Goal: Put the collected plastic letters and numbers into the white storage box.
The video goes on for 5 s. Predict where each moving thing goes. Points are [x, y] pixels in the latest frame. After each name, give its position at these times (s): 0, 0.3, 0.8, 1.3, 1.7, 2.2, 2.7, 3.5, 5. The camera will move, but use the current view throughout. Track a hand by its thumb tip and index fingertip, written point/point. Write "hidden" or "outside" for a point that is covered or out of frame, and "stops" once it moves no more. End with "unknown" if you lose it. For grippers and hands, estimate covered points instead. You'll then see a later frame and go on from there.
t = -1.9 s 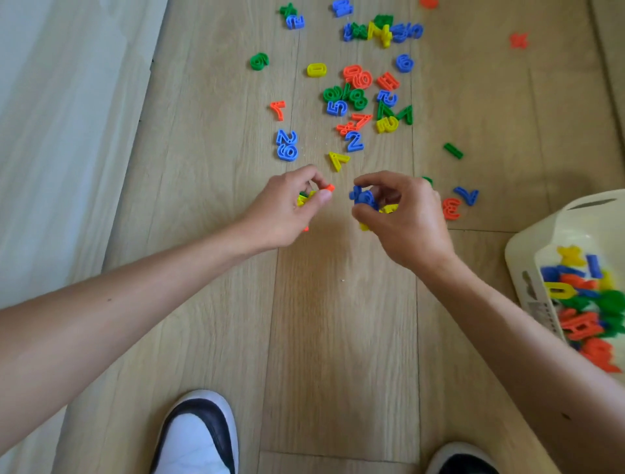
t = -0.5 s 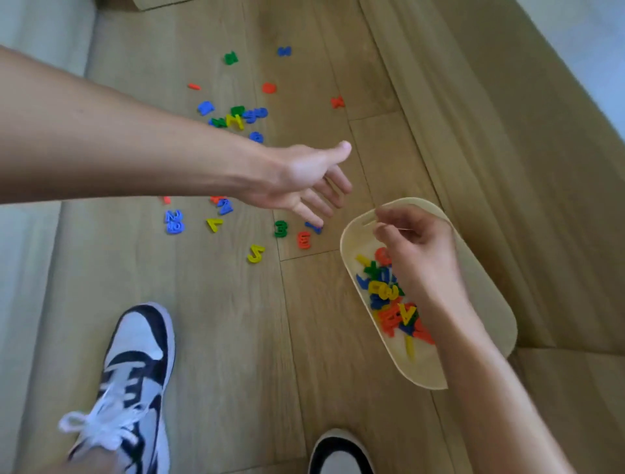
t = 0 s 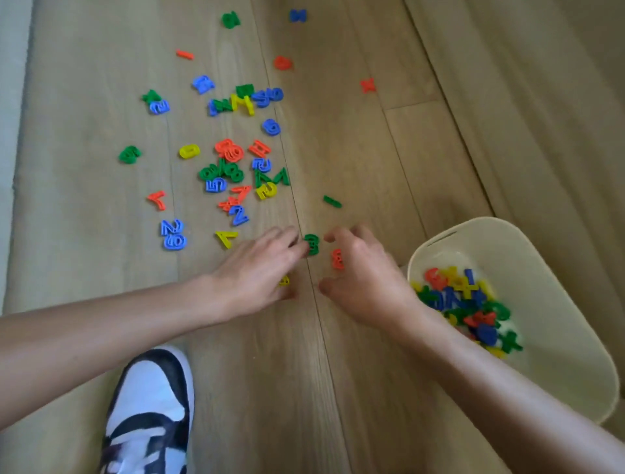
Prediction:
green plastic 3: [311, 244] [311, 244] [311, 244] [311, 244] [283, 224] [246, 197] hidden hidden hidden
orange plastic 3: [338, 259] [338, 259] [338, 259] [344, 252] [341, 249] [329, 199] [332, 199] [294, 175] [254, 176]
blue plastic 7: [351, 242] [351, 242] [343, 242] [342, 245] [337, 243] [326, 194] [328, 194] [280, 174] [248, 170]
dark blue plastic 2: [238, 216] [238, 216] [238, 216] [238, 216] [238, 216] [238, 216] [238, 216] [238, 216] [239, 187]
left hand: [285, 288]/[296, 254] [280, 280]/[298, 259] [293, 260]/[309, 242] [298, 248]/[309, 234] [297, 264]/[313, 249] [250, 203]/[244, 197] [227, 170]/[226, 156] [250, 185]/[253, 150] [245, 181]/[228, 168]
right hand: [322, 282]/[325, 238] [335, 253]/[333, 216] [332, 258]/[343, 238] [338, 250]/[333, 241] [331, 250]/[324, 239] [324, 197]/[320, 190] [329, 199]/[320, 194] [282, 176]/[271, 168] [251, 178]/[245, 157]

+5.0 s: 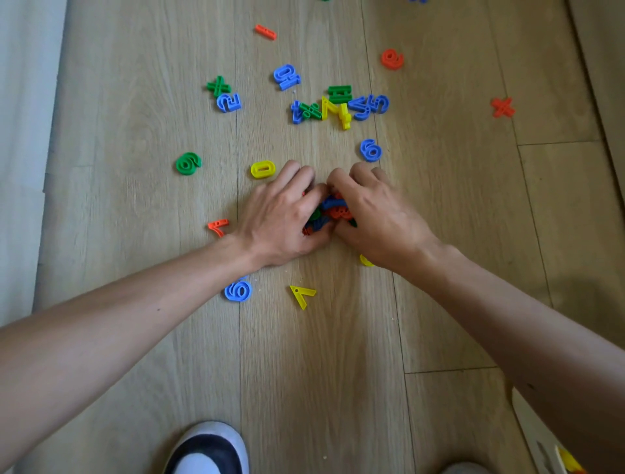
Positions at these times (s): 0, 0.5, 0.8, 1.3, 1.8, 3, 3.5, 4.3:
blue plastic 2: [235, 274] [235, 274] [235, 274] [235, 274] [235, 274] [235, 274] [254, 278] hidden
blue plastic 9: [237, 290] [237, 290] [237, 290] [237, 290] [237, 290] [237, 290] [248, 287] [292, 293]
orange plastic 3: [339, 212] [346, 204] [329, 189] stops
blue plastic 7: [333, 203] [337, 193] [331, 187] [320, 176] stops
yellow plastic 2: [366, 261] [366, 261] [366, 261] [366, 261] [366, 261] [366, 261] [366, 259] [350, 312]
orange plastic H: hidden [360, 194] [372, 202] outside outside hidden hidden hidden
green plastic 8: [315, 214] [308, 209] [308, 178] [508, 228] outside hidden hidden hidden
left hand: [329, 221]/[309, 198] [322, 199]/[311, 204] [327, 171]/[319, 193] [545, 229]/[528, 263] outside [266, 318]/[240, 266] [264, 284]/[265, 268] [288, 308]/[303, 293]
right hand: [339, 219]/[335, 189] [341, 211]/[351, 196] [365, 216]/[367, 201] [619, 323]/outside outside [362, 290]/[379, 217] [373, 260]/[360, 247] [351, 316]/[346, 310]

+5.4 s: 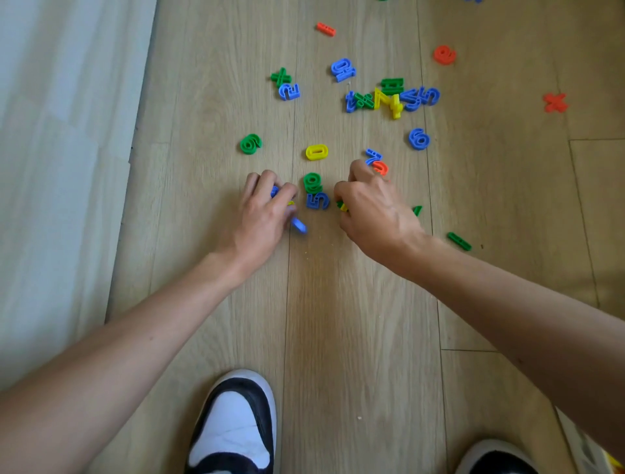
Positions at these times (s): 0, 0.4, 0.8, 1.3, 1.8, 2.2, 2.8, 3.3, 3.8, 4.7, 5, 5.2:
yellow plastic A: [291, 203] [293, 201] [269, 189] [280, 176] [283, 170] hidden hidden hidden hidden hidden hidden hidden
orange plastic r: hidden hidden [282, 205] [287, 191] [289, 185] hidden hidden hidden hidden hidden hidden hidden
blue plastic 9: [298, 225] [343, 266] [343, 266] [343, 266] [343, 266] [352, 274] [460, 245] [460, 243] hidden hidden hidden hidden
green plastic minus sign: [459, 241] [459, 241] [459, 241] [459, 241] [459, 241] [459, 241] [453, 240] [449, 240] [497, 248] hidden hidden hidden
yellow plastic 2: [344, 207] [365, 202] [391, 196] hidden hidden hidden hidden hidden hidden hidden hidden hidden
green plastic g: [312, 183] [312, 183] [312, 183] [312, 183] [312, 183] [312, 183] [312, 183] [303, 172] [368, 201] hidden hidden hidden
green plastic V: [340, 204] [359, 200] [383, 196] hidden hidden hidden hidden hidden hidden hidden hidden hidden
small orange plastic symbol: hidden hidden [374, 186] [383, 223] hidden hidden hidden hidden hidden hidden hidden hidden
left hand: [285, 203]/[287, 198] [292, 199]/[285, 198] [289, 172]/[288, 191] [285, 155]/[297, 180] [289, 148]/[302, 172] [304, 147]/[306, 176] [344, 205]/[320, 149] [327, 185]/[309, 150] [384, 196]/[366, 209] outside outside [548, 220]/[554, 235]
right hand: [354, 204]/[343, 200] [357, 198]/[344, 194] [375, 184]/[369, 172] [363, 182]/[378, 214] [333, 274]/[339, 246] [339, 276]/[356, 266] [459, 238]/[464, 233] [453, 237]/[460, 237] [504, 236]/[502, 255] outside outside outside

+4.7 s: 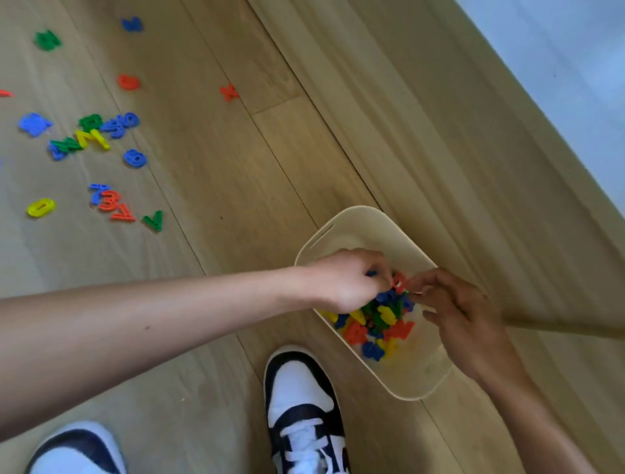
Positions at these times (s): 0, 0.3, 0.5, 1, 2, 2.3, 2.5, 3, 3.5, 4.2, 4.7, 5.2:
yellow plastic 0: [41, 207] [41, 207] [41, 207] [41, 207] [41, 207] [41, 207] [41, 207] outside outside outside outside outside
orange plastic V: [123, 214] [123, 214] [123, 214] [122, 215] [34, 167] outside outside outside outside outside outside outside
green plastic V: [153, 221] [153, 221] [153, 221] [154, 223] [44, 180] [4, 199] outside outside outside hidden hidden hidden
left hand: [390, 276]/[393, 282] [342, 220]/[347, 233] [170, 191]/[184, 199] [127, 220]/[122, 180] [31, 156]/[34, 153] outside outside outside outside outside outside outside
right hand: [430, 288]/[406, 288] [377, 225]/[356, 223] [252, 163]/[239, 161] [148, 227]/[150, 205] [19, 186]/[13, 173] [34, 176]/[24, 154] [30, 220]/outside outside outside outside outside outside

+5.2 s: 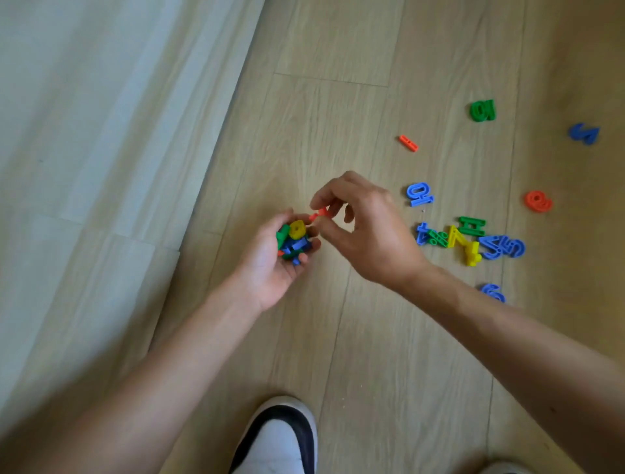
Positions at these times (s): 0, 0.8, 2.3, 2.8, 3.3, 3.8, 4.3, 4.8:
orange plastic x: outside outside outside outside outside outside [564, 257] hidden
yellow plastic 0: [297, 230] [378, 259] outside hidden hidden hidden hidden hidden
green plastic H: [472, 226] [472, 226] [472, 226] [472, 226] [472, 226] [463, 219] [454, 213] [445, 207]
blue plastic t: [422, 234] [422, 235] outside outside hidden hidden hidden hidden
green plastic x: [437, 237] [436, 244] outside outside hidden hidden hidden hidden
orange plastic V: [318, 215] [366, 264] outside hidden hidden hidden hidden hidden
left hand: [296, 212]/[312, 222] [383, 241]/[390, 258] outside outside outside [485, 268]/[500, 232] [466, 258]/[491, 232] [446, 209]/[451, 185]
right hand: [322, 217]/[318, 211] [412, 248]/[424, 221] outside unknown

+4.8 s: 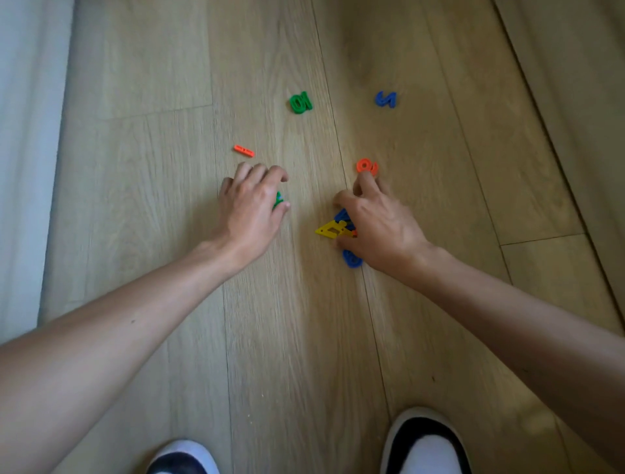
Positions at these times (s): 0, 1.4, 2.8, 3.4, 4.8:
orange plastic e: [366, 166] [366, 166] [378, 161] [366, 160] [396, 90]
blue plastic 6: [353, 258] [353, 258] [374, 174] [363, 169] hidden
yellow angular plastic characters: [333, 230] [315, 230] hidden hidden hidden
blue plastic y and 5 cluster: [344, 218] [322, 207] hidden hidden hidden
left hand: [288, 200]/[284, 178] [320, 176]/[350, 187] [317, 235]/[325, 223] [245, 140]/[236, 130] [316, 94]/[300, 80]
right hand: [338, 236]/[344, 204] [316, 243]/[305, 206] [371, 180]/[369, 166] [365, 174]/[356, 164] [385, 100]/[378, 91]

